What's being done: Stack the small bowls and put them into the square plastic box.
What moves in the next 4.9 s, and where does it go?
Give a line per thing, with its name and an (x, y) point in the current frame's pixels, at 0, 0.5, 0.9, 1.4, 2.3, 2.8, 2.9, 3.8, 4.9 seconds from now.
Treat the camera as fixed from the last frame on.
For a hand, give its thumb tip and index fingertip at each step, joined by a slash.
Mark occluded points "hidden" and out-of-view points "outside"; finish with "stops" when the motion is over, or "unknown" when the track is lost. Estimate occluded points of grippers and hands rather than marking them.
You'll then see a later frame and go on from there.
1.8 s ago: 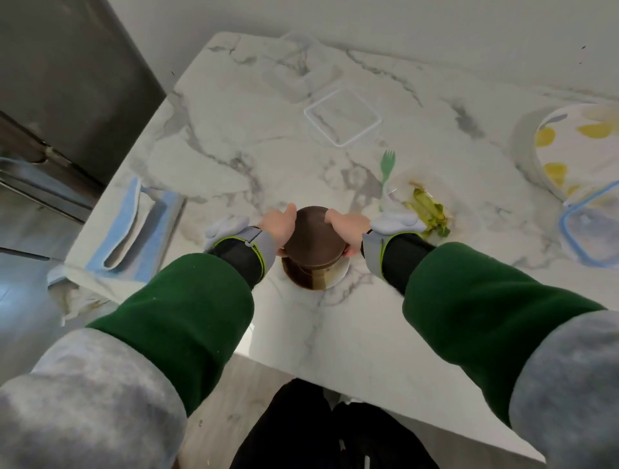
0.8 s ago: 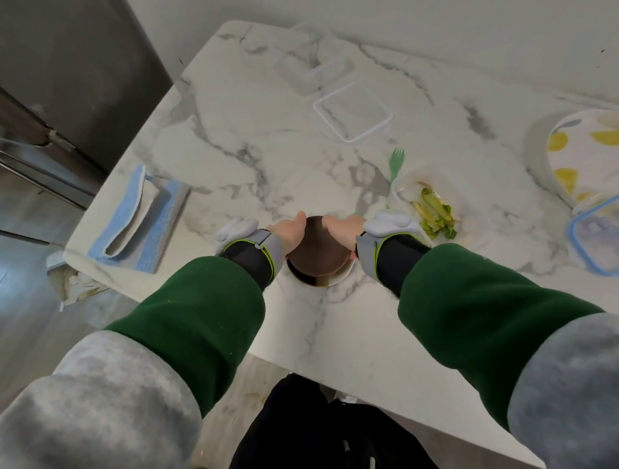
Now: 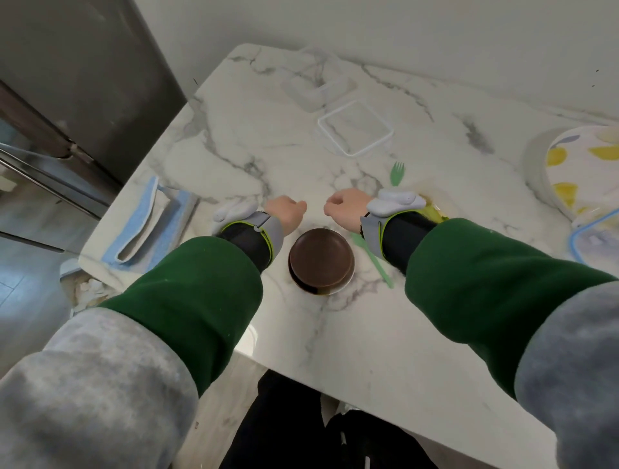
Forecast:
clear square plastic box: (317, 78) (317, 78) (317, 78) (317, 78) (302, 52) (280, 107) (277, 123) (238, 202) hidden
clear square lid with white seal: (355, 128) (355, 128) (355, 128) (355, 128) (339, 129) (320, 170) (325, 180) (335, 190) (350, 181)
left hand: (300, 204)/(294, 213) (268, 144)/(271, 147) (276, 99)/(280, 102) (305, 80)/(300, 100) (280, 73)/(277, 72) (266, 122)/(266, 124) (263, 138)/(264, 140) (243, 221)/(245, 225) unknown
right hand: (326, 207)/(328, 207) (297, 146)/(300, 149) (310, 110)/(314, 108) (325, 133)/(336, 129) (318, 128)/(319, 131) (317, 185)/(315, 183) (327, 199)/(325, 196) (334, 221)/(328, 217) (334, 227)/(341, 237)

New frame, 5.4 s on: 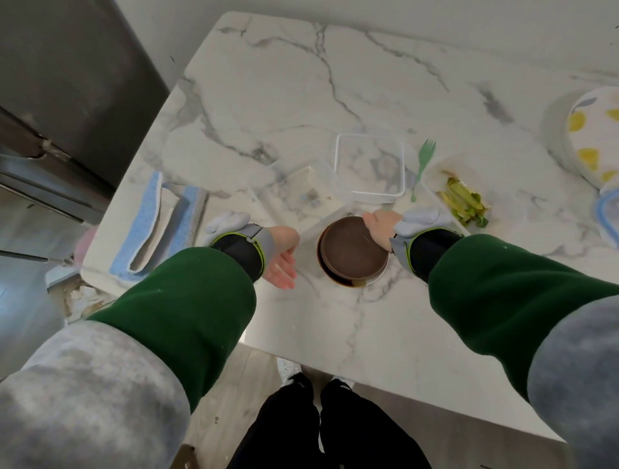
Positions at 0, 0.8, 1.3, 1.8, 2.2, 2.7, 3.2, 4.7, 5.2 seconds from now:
stack of small brown bowls: (354, 248) (365, 246) (337, 191) (301, 174) (300, 178) (302, 183) (301, 182) (298, 194) (302, 196)
white-rimmed dark bowl: (352, 256) (363, 255) (336, 203) (302, 187) (300, 189) (303, 195) (302, 199) (298, 204) (301, 204)
left hand: (284, 252)/(292, 266) (349, 236)/(348, 245) (305, 182)/(317, 197) (269, 159)/(280, 173) (272, 160)/(285, 178) (278, 164)/(277, 180) (284, 183)/(271, 185) (263, 172)/(266, 177) (269, 160)/(271, 166)
right hand: (366, 212)/(371, 225) (375, 210)/(379, 227) (365, 153)/(364, 168) (328, 147)/(324, 162) (322, 156)/(325, 161) (312, 175)/(330, 169) (311, 183)/(329, 173) (302, 167)/(310, 164) (315, 163)/(312, 154)

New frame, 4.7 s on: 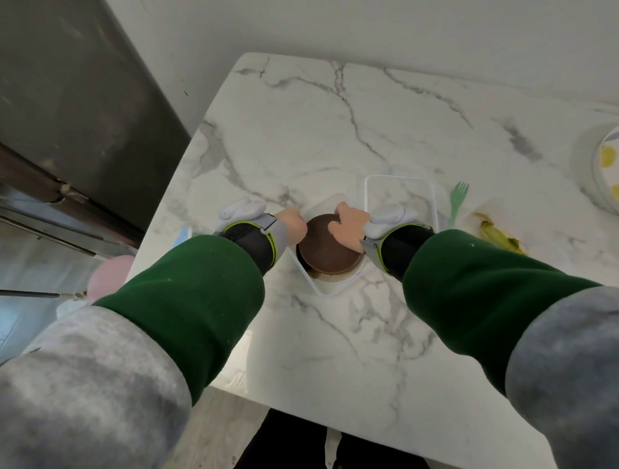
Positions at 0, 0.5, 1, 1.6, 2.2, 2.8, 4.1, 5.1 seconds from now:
green plastic spoon: (438, 288) (438, 288) (438, 288) (438, 288) (427, 268) (313, 213) (325, 207) (329, 209)
left hand: (296, 226)/(296, 228) (303, 215)/(302, 218) (339, 214)/(347, 211) (338, 233)/(353, 233) (324, 224)/(339, 223) (259, 205)/(275, 202) (319, 195)/(320, 191) (337, 191)/(339, 188)
right hand: (335, 219)/(341, 214) (351, 218)/(345, 206) (416, 258)/(421, 246) (432, 278)/(441, 275) (426, 264)/(437, 262) (333, 202)/(329, 202) (340, 194)/(347, 193) (398, 189)/(400, 191)

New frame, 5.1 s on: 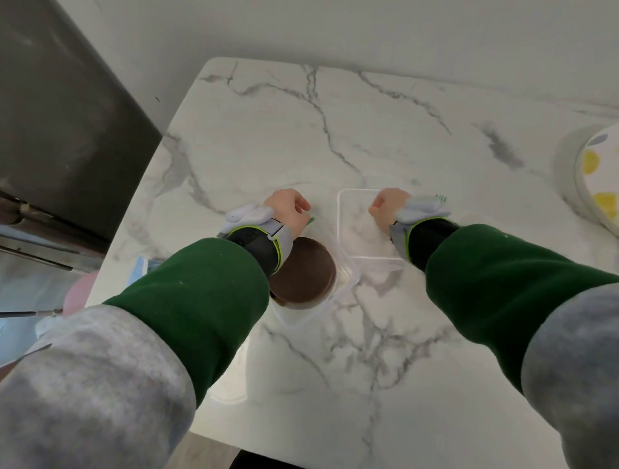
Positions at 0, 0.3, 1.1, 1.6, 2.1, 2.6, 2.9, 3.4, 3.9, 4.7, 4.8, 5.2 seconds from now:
green plastic fork: (441, 201) (441, 201) (423, 212) (349, 209) (315, 288) (316, 300) (325, 296) (321, 298) (319, 299) (324, 295) stops
left hand: (303, 212)/(306, 207) (317, 206)/(329, 205) (315, 210)/(330, 208) (265, 208)/(284, 201) (242, 232)/(262, 221) (254, 240)/(271, 232) (267, 236)/(284, 229) (270, 237)/(286, 230) (267, 236)/(283, 228) (305, 219)/(320, 215) (317, 216)/(329, 212) (324, 207)/(332, 203)
right hand: (370, 205)/(374, 206) (428, 222)/(424, 218) (424, 214)/(433, 205) (351, 212)/(350, 189) (321, 283)/(314, 280) (323, 290)/(317, 288) (350, 256)/(355, 242) (339, 272)/(359, 274) (339, 273)/(360, 273) (399, 228)/(407, 219) (395, 226)/(408, 217) (412, 217)/(419, 207)

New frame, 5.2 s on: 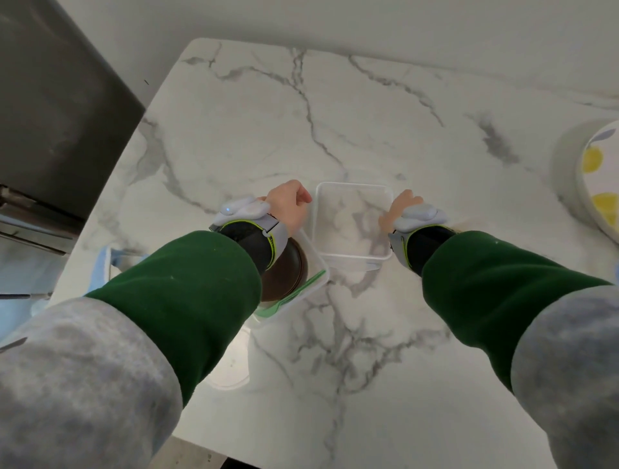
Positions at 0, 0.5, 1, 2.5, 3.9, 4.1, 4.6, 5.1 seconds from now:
clear square lid with white seal: (353, 220) (356, 221) (363, 161) (267, 266) stops
left hand: (296, 202)/(307, 198) (292, 199)/(305, 196) (302, 164)/(305, 176) (226, 238)/(212, 244) unknown
right hand: (393, 214)/(402, 204) (388, 211)/(414, 198) (383, 132)/(385, 125) (298, 223)/(316, 228) (297, 233)/(304, 228) (300, 232)/(319, 231) (298, 233)/(311, 236) (303, 235)/(309, 227)

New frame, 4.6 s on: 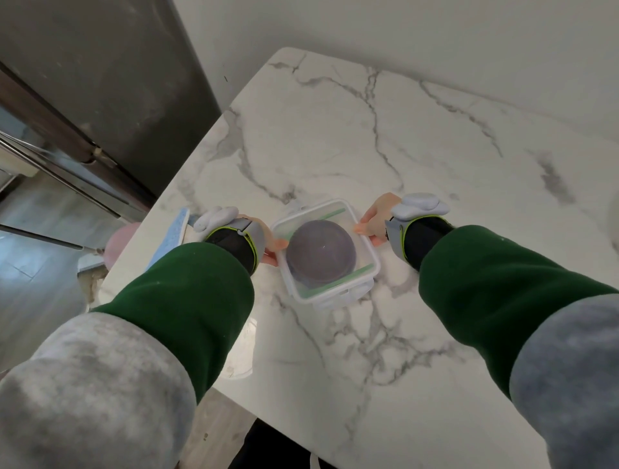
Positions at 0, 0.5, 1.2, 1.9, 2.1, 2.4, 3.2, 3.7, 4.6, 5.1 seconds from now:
stack of small brown bowls: (321, 250) (321, 250) (321, 250) (320, 253) (320, 252) (329, 247) (340, 245) (340, 245) (347, 248) (374, 260)
clear square plastic box: (323, 254) (323, 254) (323, 254) (323, 253) (323, 254) (330, 249) (339, 248) (339, 248) (347, 250) (374, 263)
clear square lid with white seal: (325, 250) (325, 250) (326, 250) (324, 251) (324, 252) (331, 246) (340, 243) (341, 243) (349, 247) (374, 260)
green plastic spoon: (315, 219) (315, 219) (315, 219) (321, 219) (320, 217) (313, 219) (314, 224) (315, 224) (320, 227) (340, 248)
green plastic fork: (338, 281) (338, 281) (338, 281) (328, 285) (328, 287) (353, 273) (368, 260) (369, 261) (378, 264) (403, 280)
left hand: (283, 244)/(274, 250) (288, 244)/(277, 256) (302, 258)/(283, 272) (320, 229)/(308, 213) (315, 233)/(307, 215) (318, 230)/(298, 221) (318, 227)/(302, 223) (320, 227)/(306, 223) (327, 213)/(319, 229) (379, 207)/(367, 208)
right hand: (353, 228)/(364, 233) (358, 230)/(363, 225) (355, 229)/(359, 226) (338, 263)/(355, 300) (339, 267)/(349, 294) (359, 259)/(366, 275) (376, 253)/(388, 256) (383, 253)/(384, 260) (391, 258)/(381, 266) (440, 255)/(434, 266)

